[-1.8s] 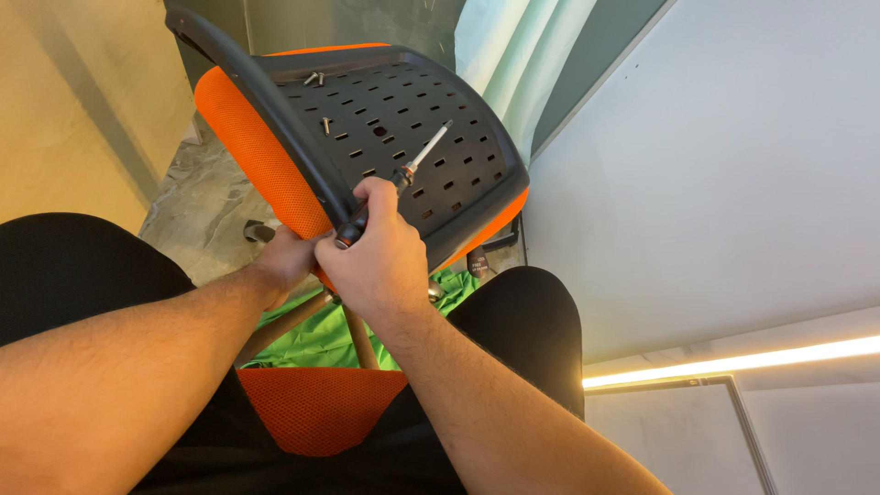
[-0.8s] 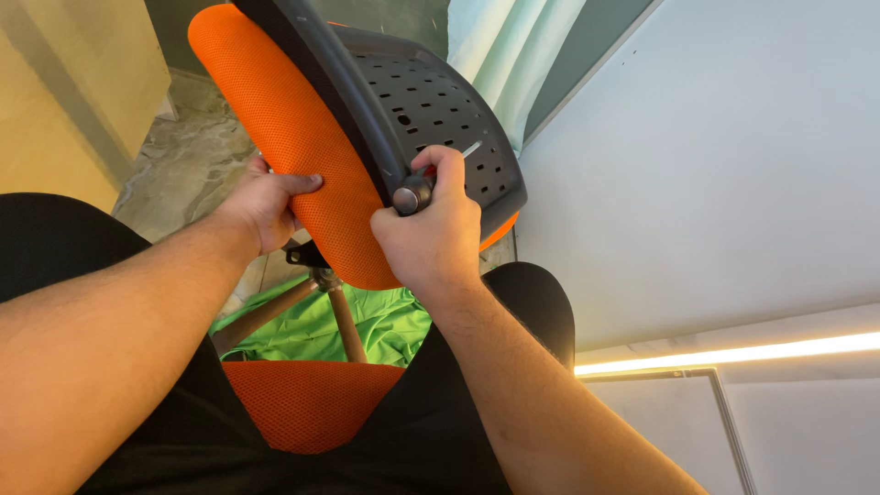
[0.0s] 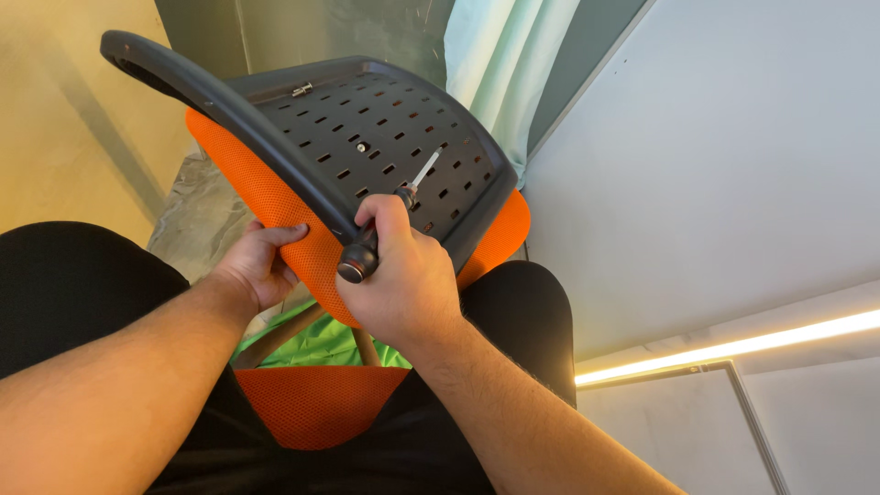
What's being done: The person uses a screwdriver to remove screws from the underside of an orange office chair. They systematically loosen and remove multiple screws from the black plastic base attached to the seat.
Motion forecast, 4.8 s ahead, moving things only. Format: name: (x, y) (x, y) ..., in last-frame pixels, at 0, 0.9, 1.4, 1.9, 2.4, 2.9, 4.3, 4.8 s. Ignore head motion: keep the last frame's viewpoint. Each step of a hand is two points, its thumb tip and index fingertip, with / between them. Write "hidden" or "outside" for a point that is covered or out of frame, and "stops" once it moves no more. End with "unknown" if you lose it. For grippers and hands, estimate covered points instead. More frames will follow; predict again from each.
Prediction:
red and black screwdriver: (395, 209) (427, 230) (385, 228) (390, 256) (441, 255) (435, 251) (376, 226) (379, 229)
black perforated chair panel: (364, 148) (387, 150) (374, 164) (379, 172) (373, 183) (371, 186) (360, 185) (360, 185)
orange office chair seat: (305, 234) (321, 269) (313, 298) (352, 359) stops
left hand: (300, 225)/(290, 208) (287, 221)/(265, 238) (292, 239)/(282, 228) (253, 183)/(262, 206) (331, 216)/(298, 187) (336, 256)/(304, 212) (358, 240)/(376, 217) (374, 257)/(379, 231)
right hand: (348, 262)/(366, 219) (378, 274)/(396, 236) (327, 271)/(353, 234) (358, 265)/(384, 233) (423, 260)/(431, 232) (414, 249)/(421, 244) (384, 190)/(376, 135) (399, 178)/(383, 140)

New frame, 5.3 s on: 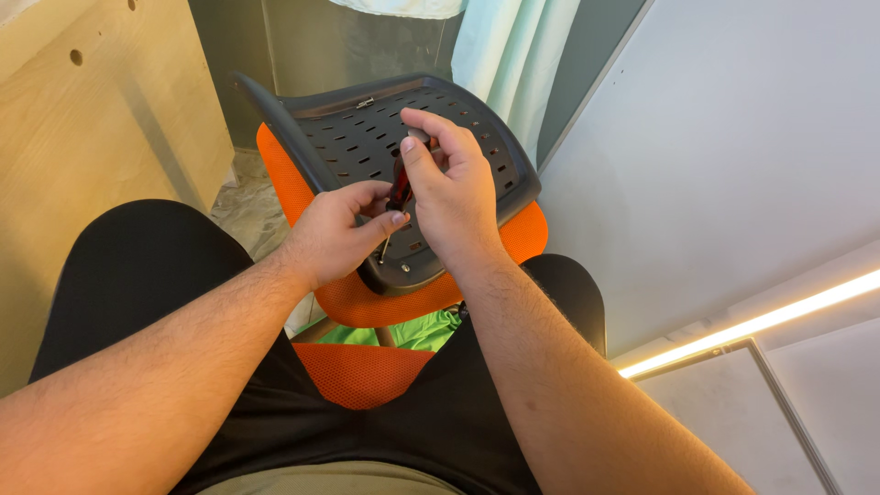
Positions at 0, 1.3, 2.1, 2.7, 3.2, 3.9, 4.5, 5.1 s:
left hand: (396, 215)/(400, 198) (374, 205)/(375, 183) (351, 199)/(347, 185) (357, 205)/(350, 206) (385, 220)/(391, 195) (387, 210)/(392, 195) (384, 210)/(389, 195) (393, 218)/(388, 197)
right hand: (411, 144)/(407, 117) (420, 133)/(408, 108) (397, 148)/(393, 114) (398, 143)/(391, 106) (399, 144)/(392, 120) (409, 138)/(392, 115) (398, 141)/(389, 116) (404, 141)/(395, 121)

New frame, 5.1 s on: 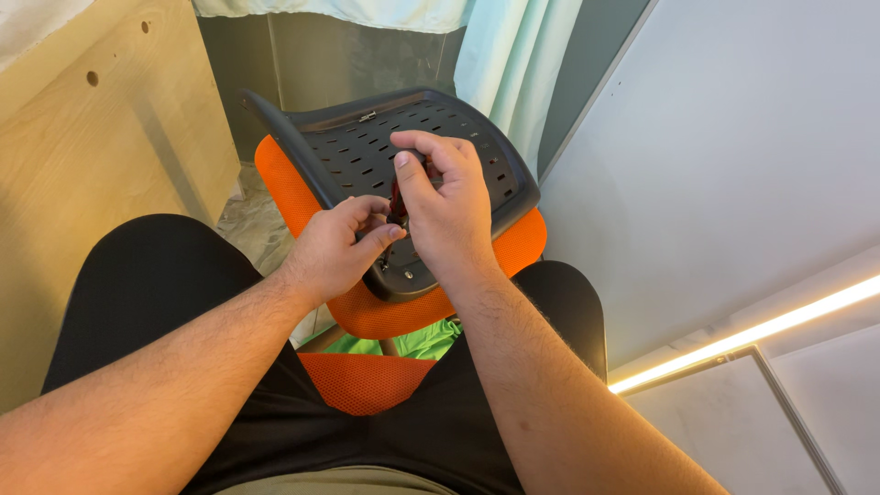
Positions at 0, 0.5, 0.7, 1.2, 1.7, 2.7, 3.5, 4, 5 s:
left hand: (394, 231)/(390, 210) (391, 230)/(391, 209) (389, 225)/(396, 202) (390, 229)/(398, 204) (389, 227)/(394, 211) (358, 211)/(336, 180) (386, 222)/(394, 203) (383, 229)/(387, 210) (386, 222)/(394, 201)
right hand: (406, 157)/(397, 137) (404, 161)/(395, 135) (405, 160)/(400, 125) (422, 156)/(413, 123) (421, 158)/(410, 127) (413, 158)/(405, 122) (408, 156)/(397, 122) stops

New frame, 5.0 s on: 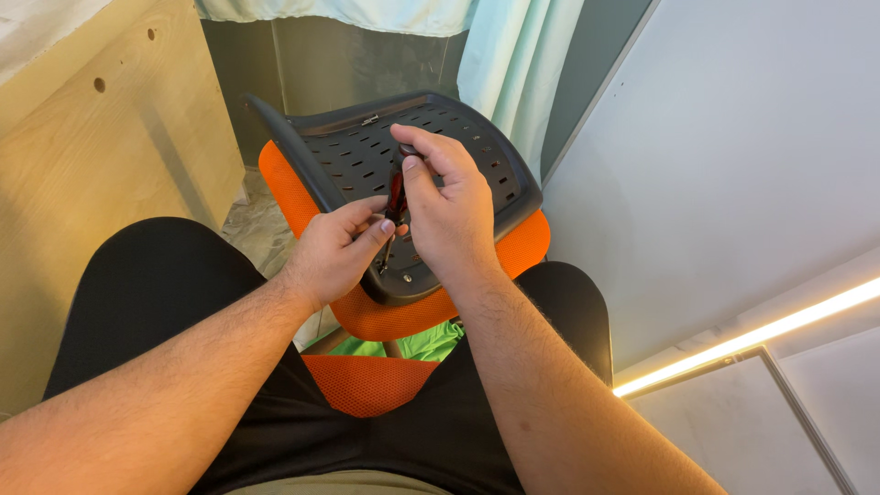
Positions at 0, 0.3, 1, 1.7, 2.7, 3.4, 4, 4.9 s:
left hand: (389, 226)/(396, 204) (390, 207)/(388, 158) (395, 206)/(403, 177) (395, 224)/(404, 207) (382, 272)/(378, 271) stops
right hand: (410, 161)/(397, 133) (397, 174)/(391, 133) (410, 162)/(404, 128) (409, 159)/(401, 129) (425, 157)/(417, 127) (410, 164)/(405, 132) stops

